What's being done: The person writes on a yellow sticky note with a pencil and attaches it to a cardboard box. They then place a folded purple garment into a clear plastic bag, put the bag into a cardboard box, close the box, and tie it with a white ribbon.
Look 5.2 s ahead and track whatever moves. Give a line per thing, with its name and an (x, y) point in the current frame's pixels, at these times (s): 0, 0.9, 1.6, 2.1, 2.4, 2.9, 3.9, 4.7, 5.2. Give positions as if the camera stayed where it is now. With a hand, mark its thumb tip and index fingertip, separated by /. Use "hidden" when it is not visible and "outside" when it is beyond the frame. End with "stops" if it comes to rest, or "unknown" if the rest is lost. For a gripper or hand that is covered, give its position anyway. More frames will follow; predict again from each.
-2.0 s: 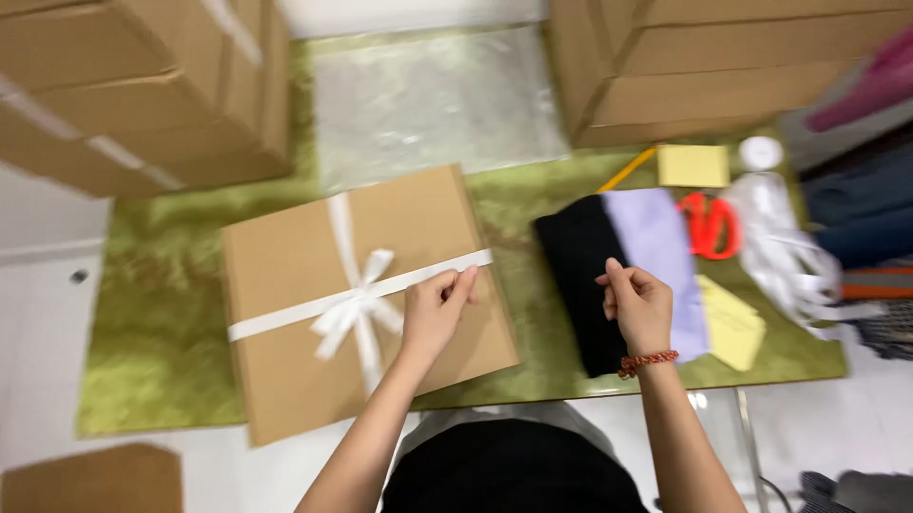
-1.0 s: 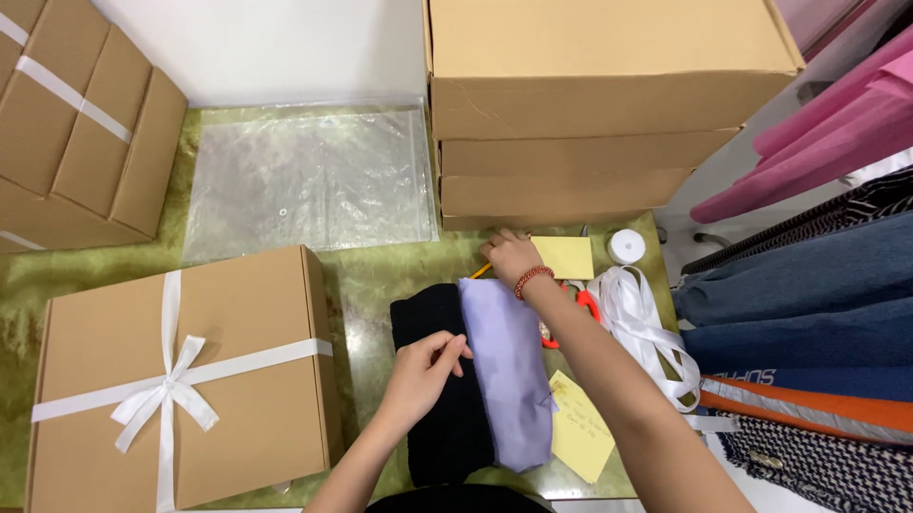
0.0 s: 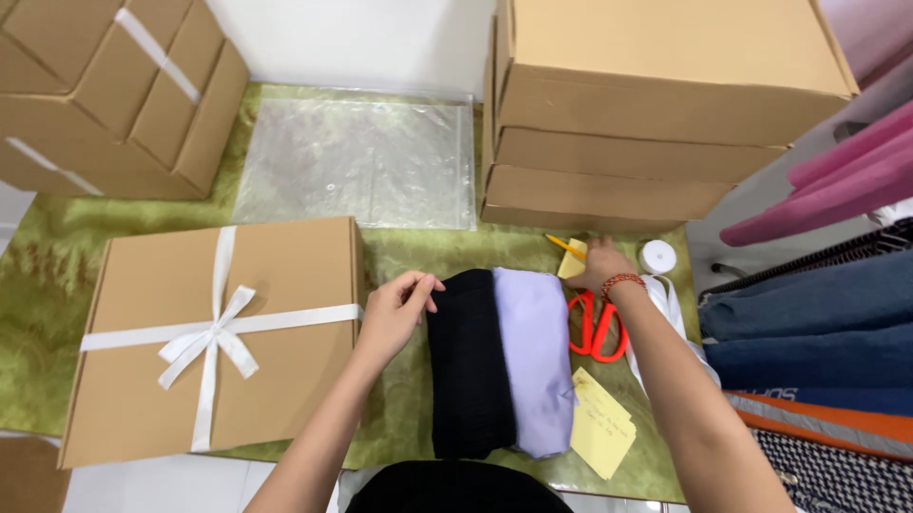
yellow pencil: (575, 252) (355, 231) (316, 225) (340, 233) (355, 233) (353, 251) (358, 293) (339, 300) (338, 301)
yellow sticky note pad: (575, 261) (368, 266) (300, 253) (324, 258) (331, 263) (335, 287) (345, 334) (332, 340) (335, 341)
left hand: (429, 279)/(440, 289) (294, 270)/(295, 224) (227, 245)/(230, 217) (266, 241)/(283, 234) (271, 251)/(278, 246) (280, 284)/(285, 269) (297, 371)/(289, 324) (293, 383)/(280, 333) (293, 380)/(287, 340)
right hand: (562, 286)/(589, 250) (326, 248)/(331, 231) (287, 250)/(308, 227) (309, 235)/(317, 255) (328, 244)/(354, 262) (326, 261)/(338, 269) (367, 273)/(331, 298) (349, 277)/(312, 279) (292, 297)/(304, 289)

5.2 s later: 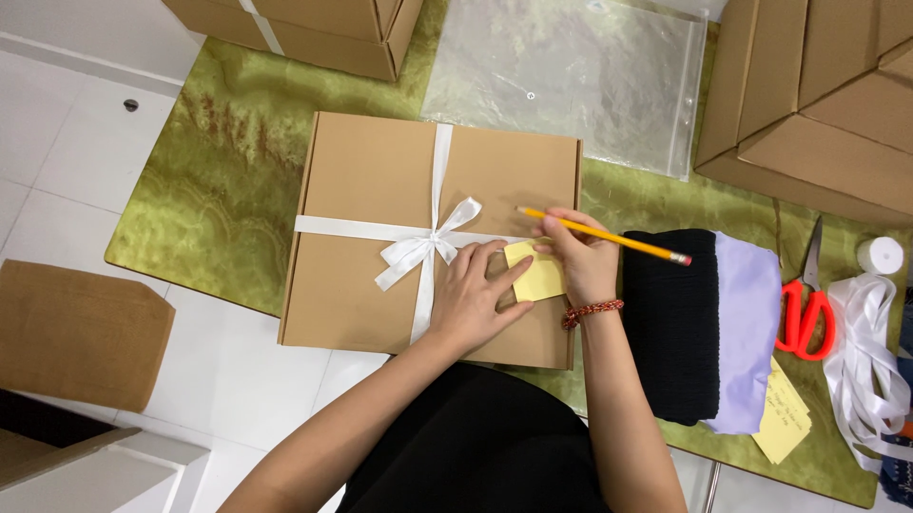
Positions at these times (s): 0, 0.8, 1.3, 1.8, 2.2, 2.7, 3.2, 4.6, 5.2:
yellow pencil: (603, 235) (604, 232) (589, 236) (593, 233) (596, 235) (600, 235) (605, 233) (621, 234) (623, 236)
right hand: (544, 218)/(549, 211) (527, 227)/(533, 236) (527, 236)/(532, 253) (530, 235)/(535, 251) (534, 235)/(538, 251) (539, 234)/(542, 250) (543, 235)/(545, 251) (555, 231)/(557, 245) (555, 229)/(558, 245)

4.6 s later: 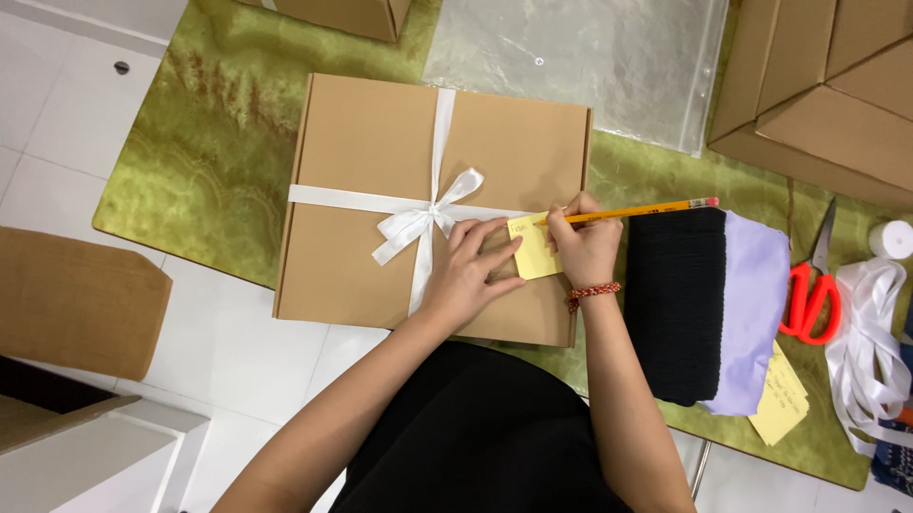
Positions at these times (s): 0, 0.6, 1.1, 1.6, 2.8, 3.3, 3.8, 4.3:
yellow pencil: (625, 212) (627, 215) (637, 216) (590, 203) stops
yellow sticky note pad: (542, 247) (542, 246) (539, 250) (506, 235) stops
left hand: (522, 284)/(520, 241) (521, 283)/(519, 241) (517, 288)/(516, 229) (508, 281)/(510, 246) (501, 271)/(505, 247) stops
right hand: (556, 208)/(558, 223) (557, 206)/(559, 223) (558, 199)/(562, 214) (519, 196)/(525, 216) (519, 201)/(521, 219) (523, 200)/(526, 217) stops

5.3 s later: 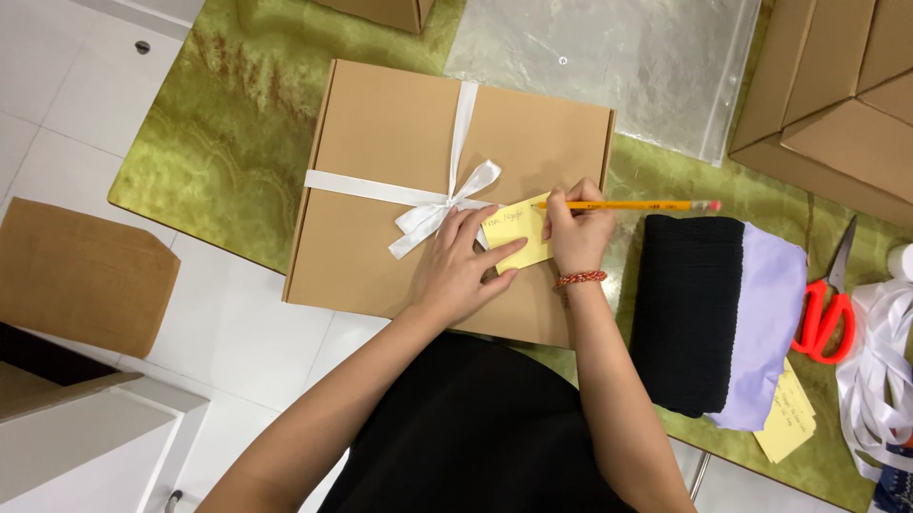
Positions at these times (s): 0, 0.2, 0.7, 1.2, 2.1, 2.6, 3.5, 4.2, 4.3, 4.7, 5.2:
yellow pencil: (625, 205) (620, 203) (621, 201) (619, 203) (635, 205) (625, 209) (633, 204) (643, 213) (638, 212) (643, 210) (645, 216)
right hand: (556, 192)/(557, 208) (551, 192)/(552, 210) (555, 193)/(555, 211) (558, 194)/(560, 211) (572, 192)/(573, 204) (560, 190)/(560, 208) (572, 193)/(572, 210) (579, 188)/(575, 206) (574, 187)/(571, 207) (581, 193)/(577, 209) (583, 191)/(579, 208)

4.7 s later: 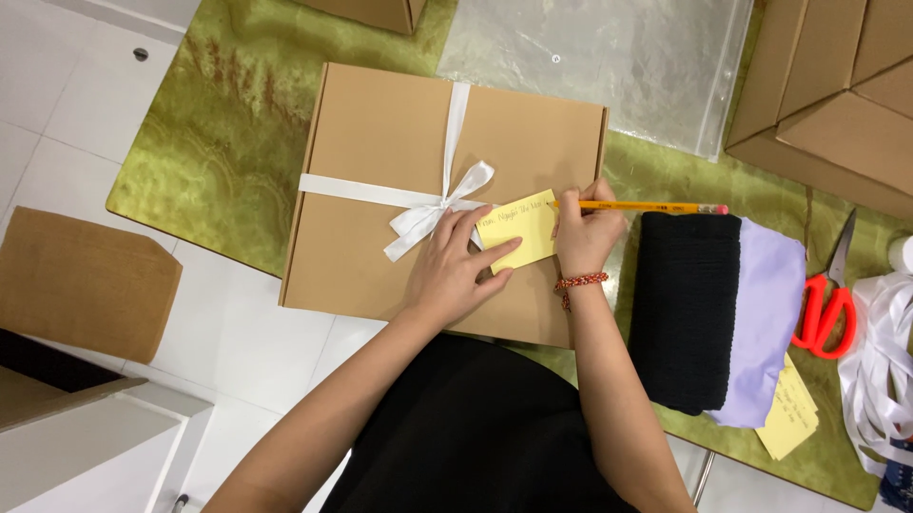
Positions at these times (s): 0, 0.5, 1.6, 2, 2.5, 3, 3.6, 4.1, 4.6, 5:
yellow pencil: (638, 207) (640, 213) (673, 223) (585, 197) (580, 201) (580, 198) (580, 202) (632, 211) (584, 191) (584, 193)
yellow sticky note pad: (518, 232) (520, 233) (529, 225) (522, 216) (523, 215) (522, 216) (525, 215) (522, 225) (515, 220) (513, 220)
left hand: (508, 269)/(516, 245) (509, 269)/(516, 245) (508, 269)/(494, 199) (517, 267)/(469, 186) (507, 263)/(472, 188) (507, 265)/(473, 192) (508, 266)/(477, 191) (501, 269)/(484, 198) (502, 267)/(483, 207) (499, 267)/(478, 206)
right hand: (575, 191)/(571, 207) (578, 189)/(574, 206) (610, 172)/(614, 182) (519, 194)/(527, 216) (518, 204)/(524, 225) (523, 203)/(526, 224) (525, 204)/(529, 223) (553, 177)/(558, 180) (521, 194)/(528, 214) (523, 198)/(529, 218)

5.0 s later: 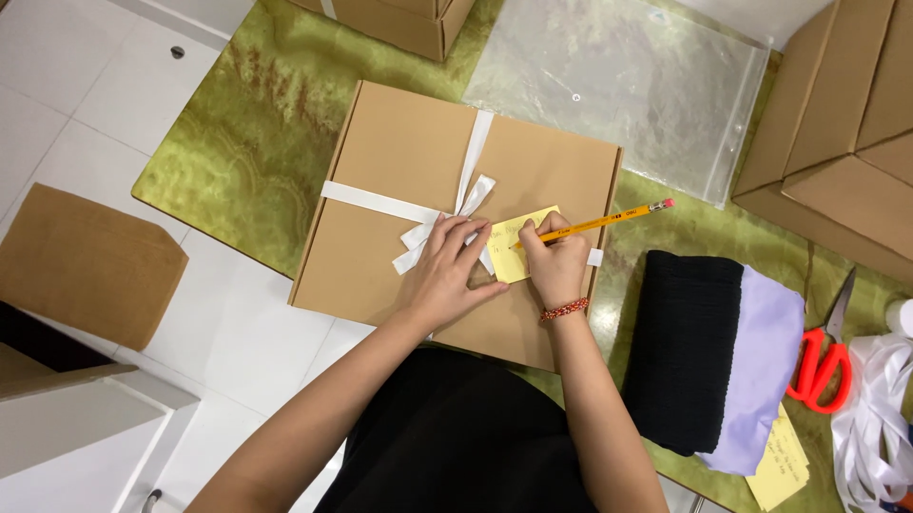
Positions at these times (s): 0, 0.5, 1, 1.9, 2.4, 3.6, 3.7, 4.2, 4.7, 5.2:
yellow pencil: (592, 225) (605, 229) (615, 229) (595, 229) (602, 227) (606, 227) (606, 225) (612, 226) stops
right hand: (533, 224)/(537, 244) (545, 221)/(545, 240) (535, 213)/(543, 230) (535, 226)/(540, 245) (546, 228)/(548, 244) (546, 226)/(547, 242) (545, 228)/(547, 243) (549, 226)/(551, 243) stops

